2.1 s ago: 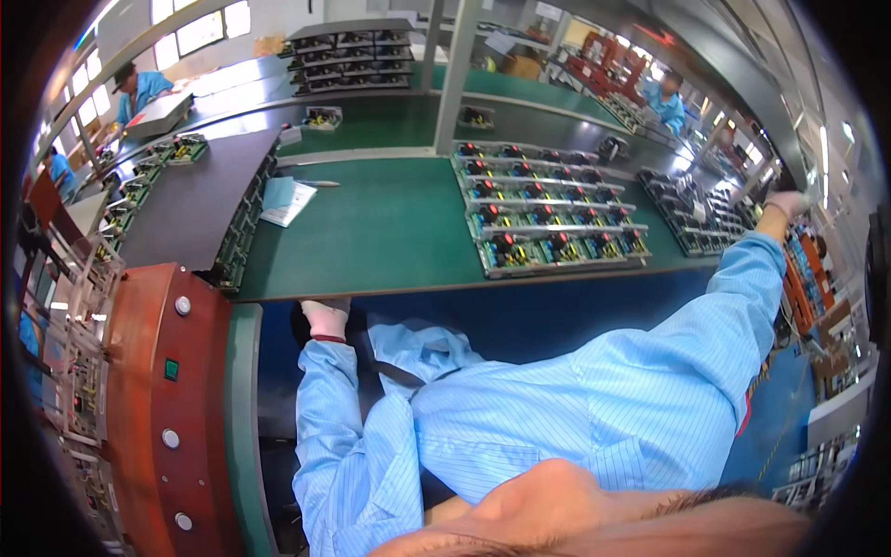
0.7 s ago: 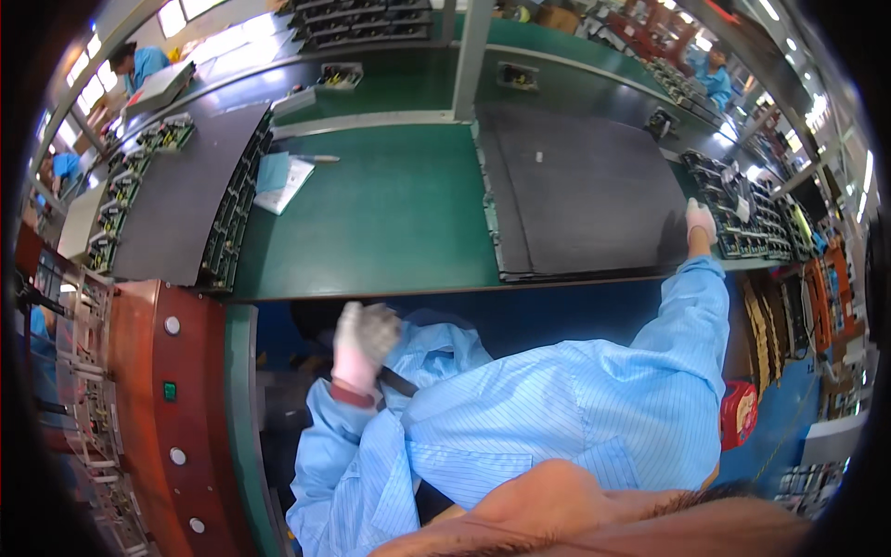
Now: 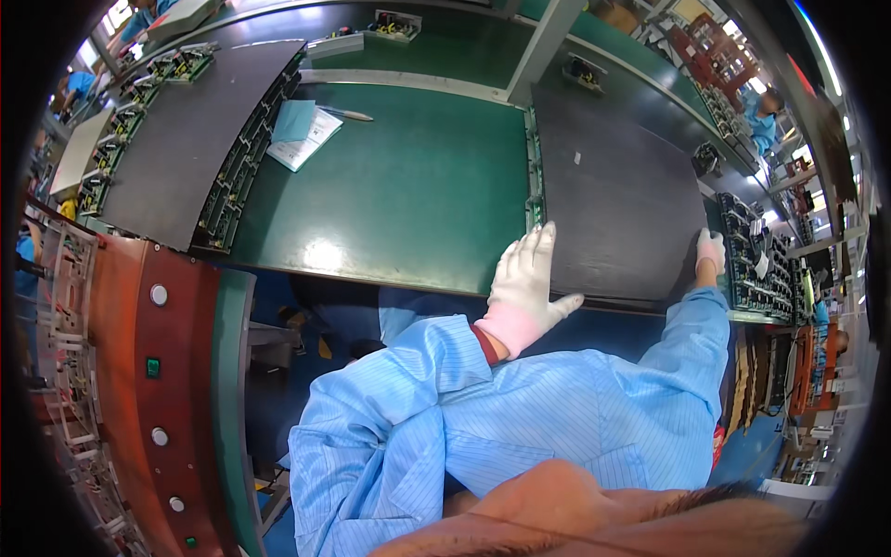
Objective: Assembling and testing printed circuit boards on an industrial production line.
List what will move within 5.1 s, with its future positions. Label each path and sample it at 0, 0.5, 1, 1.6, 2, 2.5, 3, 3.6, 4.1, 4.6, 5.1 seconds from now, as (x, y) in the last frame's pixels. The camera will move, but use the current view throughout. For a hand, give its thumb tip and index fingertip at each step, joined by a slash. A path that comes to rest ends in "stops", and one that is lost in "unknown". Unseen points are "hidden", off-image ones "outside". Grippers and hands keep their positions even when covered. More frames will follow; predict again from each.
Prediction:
black corrugated separator sheet: (620, 202) (623, 201) (678, 205) (685, 156) (689, 175) (719, 184) (727, 163) (615, 157) (611, 212) (622, 203) (615, 195)
left hand: (576, 298)/(551, 230) (570, 297)/(565, 234) (696, 272)/(725, 175) (647, 216)/(625, 110) (628, 227)/(607, 120) (644, 224)/(623, 104) (651, 164)/(622, 29) (669, 224)/(669, 100) (572, 308)/(578, 258) (560, 295)/(567, 252) (510, 280)/(512, 237)
right hand: (706, 231)/(709, 236) (712, 234)/(714, 250) (768, 223)/(758, 236) (790, 193)/(780, 195) (792, 191)/(781, 193) (803, 205)/(786, 195) (779, 169)/(770, 164) (769, 184)/(762, 181) (727, 221)/(722, 225) (709, 230)/(711, 232) (608, 61)/(601, 51)

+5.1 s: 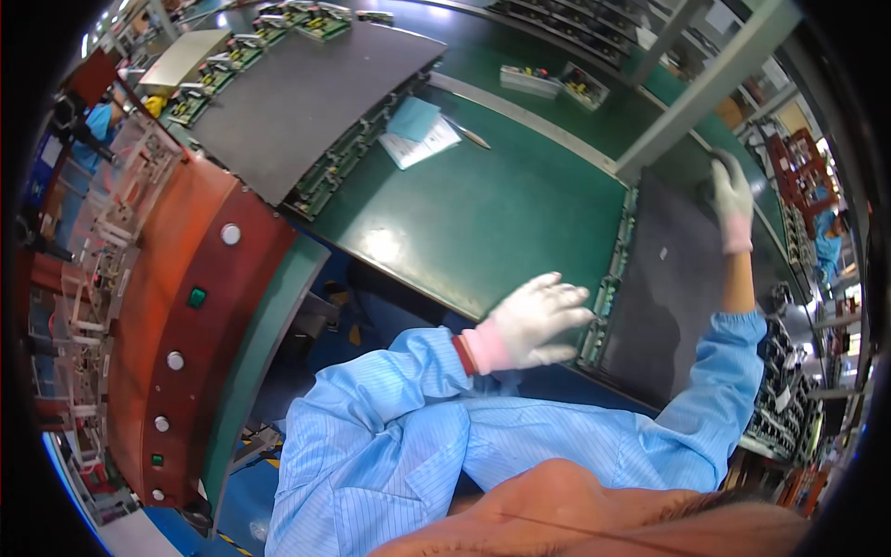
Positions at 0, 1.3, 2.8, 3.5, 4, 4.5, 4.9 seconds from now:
green circuit board with metal side rails: (529, 81) (531, 82) (365, 108) (285, 123) stops
left hand: (566, 346)/(584, 309) (444, 257)/(447, 243) (333, 360)/(332, 351) (276, 333)/(274, 332) (245, 337)/(254, 353) (256, 338)/(262, 346) (262, 337)/(264, 343)
right hand: (719, 170)/(715, 158) (536, 95)/(521, 101) (367, 84)/(374, 87) (302, 327)/(287, 326) (267, 337)/(265, 336) (270, 341)/(269, 339) (282, 337)/(276, 331)

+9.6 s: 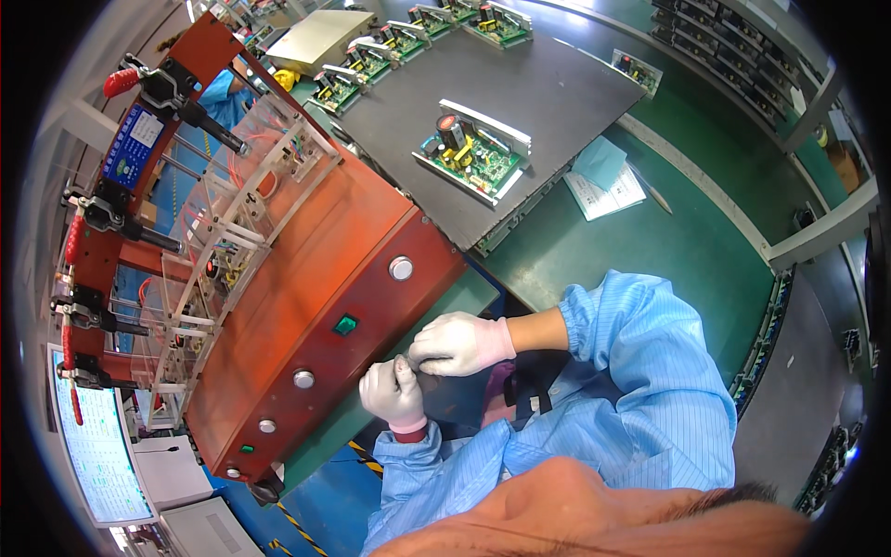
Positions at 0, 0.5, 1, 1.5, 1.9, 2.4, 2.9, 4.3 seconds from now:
green circuit board with metal side rails: hidden hidden (608, 92) (608, 92) (608, 92) (608, 92) hidden (604, 48)

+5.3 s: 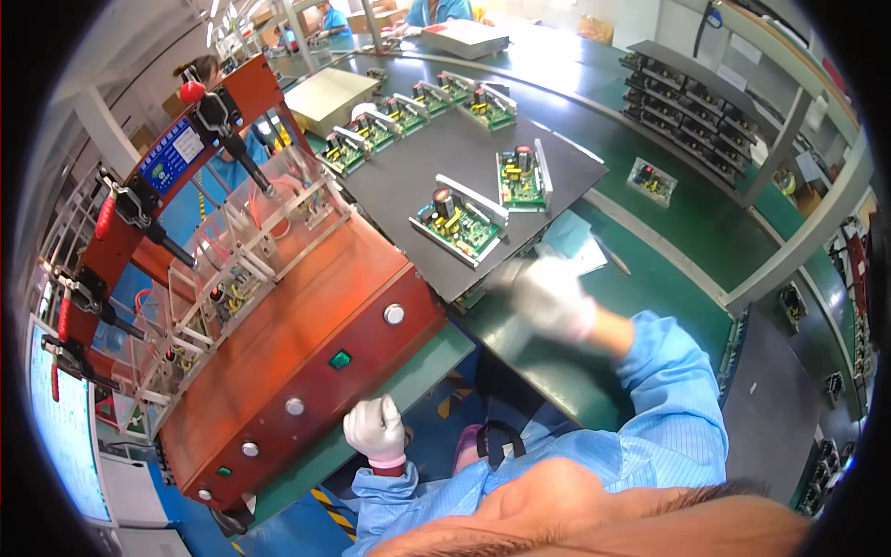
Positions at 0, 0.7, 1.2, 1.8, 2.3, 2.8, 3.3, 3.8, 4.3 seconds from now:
right hand: (518, 292)/(502, 278) (466, 432)/(463, 425) (469, 434)/(466, 426) (478, 421)/(472, 412) stops

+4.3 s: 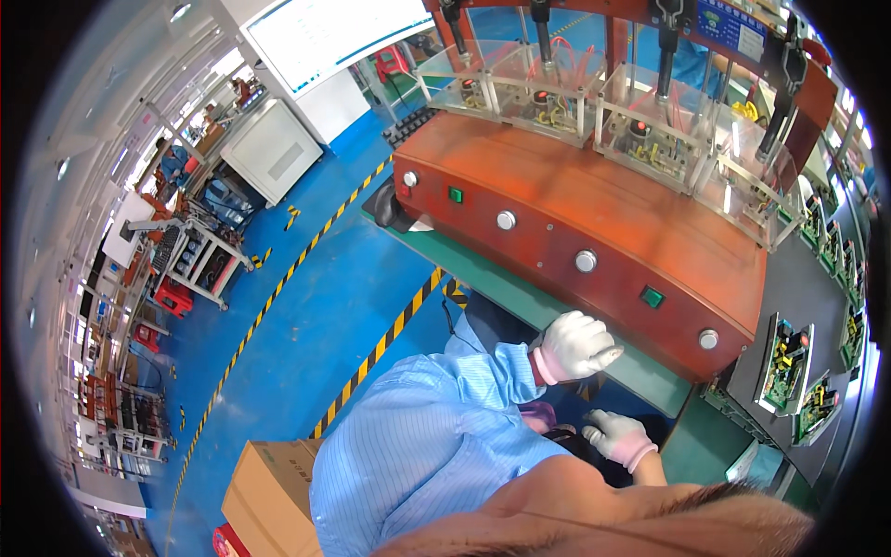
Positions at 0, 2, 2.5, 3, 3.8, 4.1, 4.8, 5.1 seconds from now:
left hand: (616, 346)/(605, 346) (607, 348)/(595, 347) (607, 348)/(596, 348) (607, 348)/(597, 348) (595, 338)/(585, 337) (594, 338)/(585, 336) (620, 341)/(610, 342) (620, 334)/(606, 334)
right hand: (587, 431)/(590, 421) (575, 431)/(580, 422) (574, 432)/(580, 422) (575, 431)/(581, 422) (562, 424)/(564, 418) (563, 425)/(565, 419) (608, 403)/(610, 394) (614, 386)/(617, 384)

